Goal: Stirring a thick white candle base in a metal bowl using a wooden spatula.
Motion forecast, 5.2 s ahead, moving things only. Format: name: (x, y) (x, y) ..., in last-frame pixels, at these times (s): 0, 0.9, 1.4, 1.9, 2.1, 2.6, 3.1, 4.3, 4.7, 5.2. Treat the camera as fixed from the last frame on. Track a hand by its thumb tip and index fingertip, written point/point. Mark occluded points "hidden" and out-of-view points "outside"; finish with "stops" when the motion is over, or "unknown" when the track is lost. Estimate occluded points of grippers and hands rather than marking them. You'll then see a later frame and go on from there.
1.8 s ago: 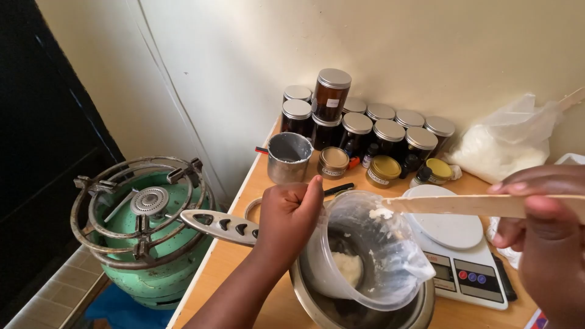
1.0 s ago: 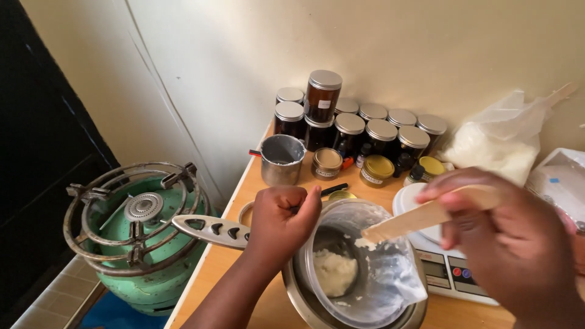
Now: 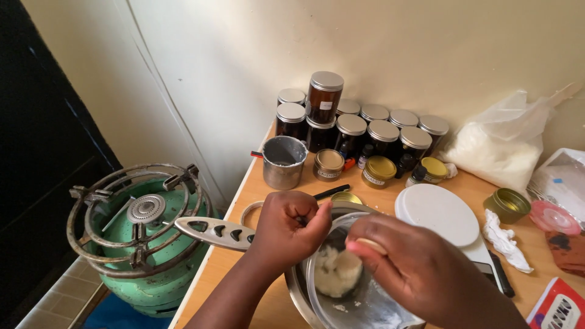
flat wooden spatula: (366, 245) (362, 257) (362, 255) (361, 254) (361, 257) (361, 236) hidden (358, 245) (338, 240) (338, 237)
right hand: (353, 252)/(347, 246) (353, 264)/(348, 266) (344, 260)/(347, 265) (348, 258)/(335, 256) (350, 265)/(347, 264) (371, 240)/(358, 224) (363, 264)/(353, 252) (364, 249)/(353, 233) (356, 247)/(341, 237) (357, 257)/(347, 242)

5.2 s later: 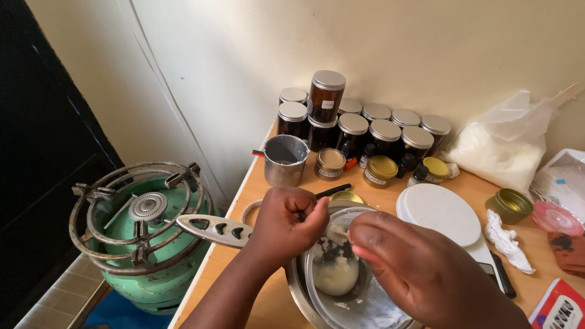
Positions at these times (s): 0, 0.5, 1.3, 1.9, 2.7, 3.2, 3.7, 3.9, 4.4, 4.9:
flat wooden spatula: (340, 235) (342, 239) (354, 232) (369, 231) (389, 228) (384, 235) (400, 245) (409, 251) (407, 266) (404, 283)
right hand: (359, 255)/(349, 240) (360, 251)/(349, 240) (366, 230)/(352, 218) (372, 272)/(343, 261) (404, 222)/(398, 213) (391, 222)/(375, 226) (377, 270)/(356, 276) (402, 262)/(383, 262) (380, 273)/(362, 269) (427, 269)/(395, 276)

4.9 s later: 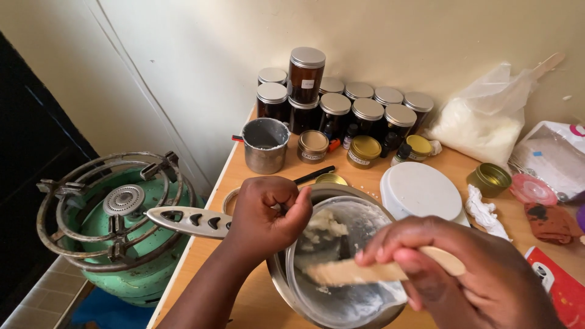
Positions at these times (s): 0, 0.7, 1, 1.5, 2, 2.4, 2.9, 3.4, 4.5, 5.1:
clear plastic measuring jug: (344, 256) (336, 262) (341, 262) (340, 257) (335, 272) (331, 267) (342, 259) (340, 262) stops
flat wooden spatula: (382, 270) (351, 257) (377, 236) (357, 248) (338, 260) (331, 246) (369, 232) (347, 235) (349, 234) (342, 237)
right hand: (405, 254)/(373, 262) (348, 269)/(329, 258) (360, 241)/(343, 225) (346, 239)/(334, 222) (345, 251)/(323, 255) (337, 244)/(319, 237) (379, 236)/(361, 223) (357, 219)/(340, 227) (359, 213)/(346, 217) (352, 215)/(339, 226)

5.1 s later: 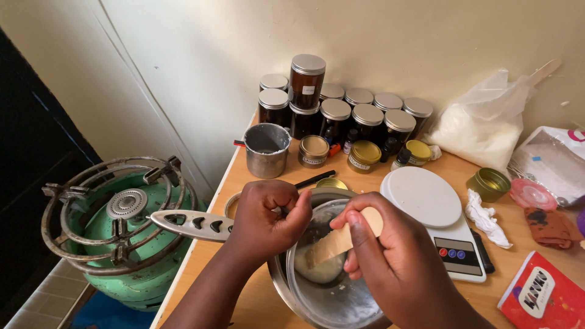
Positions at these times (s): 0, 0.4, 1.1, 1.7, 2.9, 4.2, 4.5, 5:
clear plastic measuring jug: (338, 267) (328, 271) (345, 258) (348, 260) (346, 260) (345, 260) (346, 259) (340, 272)
flat wooden spatula: (342, 239) (343, 252) (374, 231) (361, 233) (340, 225) (335, 229) (367, 234) (352, 251)
right hand: (352, 217)/(339, 228) (331, 261)/(324, 261) (360, 224)/(357, 232) (373, 225)/(356, 225) (374, 257)/(362, 249) (356, 244)/(339, 234) (352, 236)/(343, 235) (344, 262)/(332, 263)

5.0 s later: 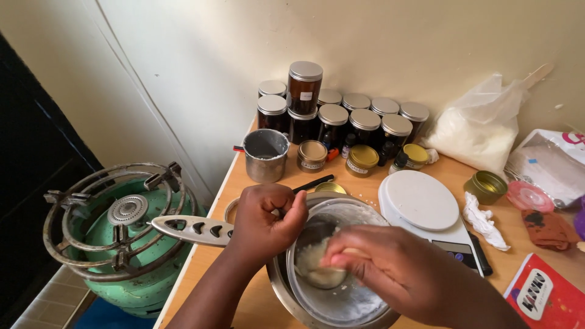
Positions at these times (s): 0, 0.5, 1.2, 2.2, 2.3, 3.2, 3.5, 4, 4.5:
clear plastic measuring jug: (336, 274) (334, 271) (331, 263) (333, 274) (338, 269) (327, 266) (337, 257) (334, 261) (331, 274)
flat wooden spatula: (347, 253) (334, 262) hidden (335, 257) (349, 254) (326, 243) (354, 234) (351, 252) (343, 261)
right hand: (339, 264)/(328, 265) (335, 250)/(327, 259) (352, 274)/(334, 263) (330, 259)/(314, 261) (343, 249)/(333, 249) (330, 237)/(318, 227) (351, 236)/(339, 227) (367, 258)/(331, 243) (334, 270)/(320, 265)

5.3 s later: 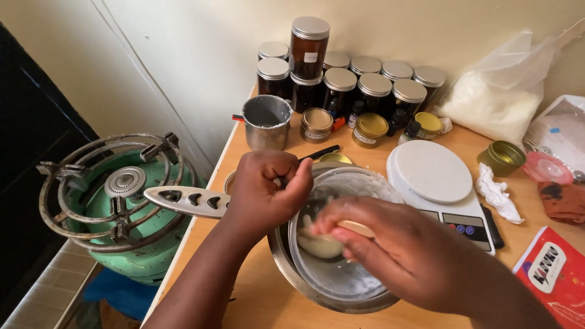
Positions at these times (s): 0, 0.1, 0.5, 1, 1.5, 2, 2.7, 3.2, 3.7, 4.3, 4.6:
clear plastic measuring jug: (336, 247) (344, 241) (342, 242) (351, 235) (349, 216) (349, 216) (348, 220) (348, 220) (351, 224) (352, 228) (352, 232)
flat wooden spatula: (351, 228) (355, 222) (355, 225) (386, 208) (442, 181) (452, 179) (423, 186) (416, 206) (464, 198) (467, 211) (411, 211)
left hand: (309, 161)/(274, 191) (310, 163)/(273, 190) (309, 162)/(272, 190) (310, 163)/(275, 190) (298, 155)/(271, 182) (298, 157)/(272, 185) (301, 157)/(272, 184) (301, 158)/(270, 184) (305, 159)/(274, 187) (308, 162)/(272, 188) (310, 165)/(274, 190)
right hand: (340, 238)/(319, 233) (358, 225)/(340, 223) (351, 234)/(332, 228) (404, 225)/(389, 214) (461, 154)/(439, 156) (494, 165)/(469, 168) (447, 184)/(432, 180) (406, 211)/(381, 196) (519, 145)/(488, 159) (548, 166)/(490, 193) (433, 163)/(420, 160)

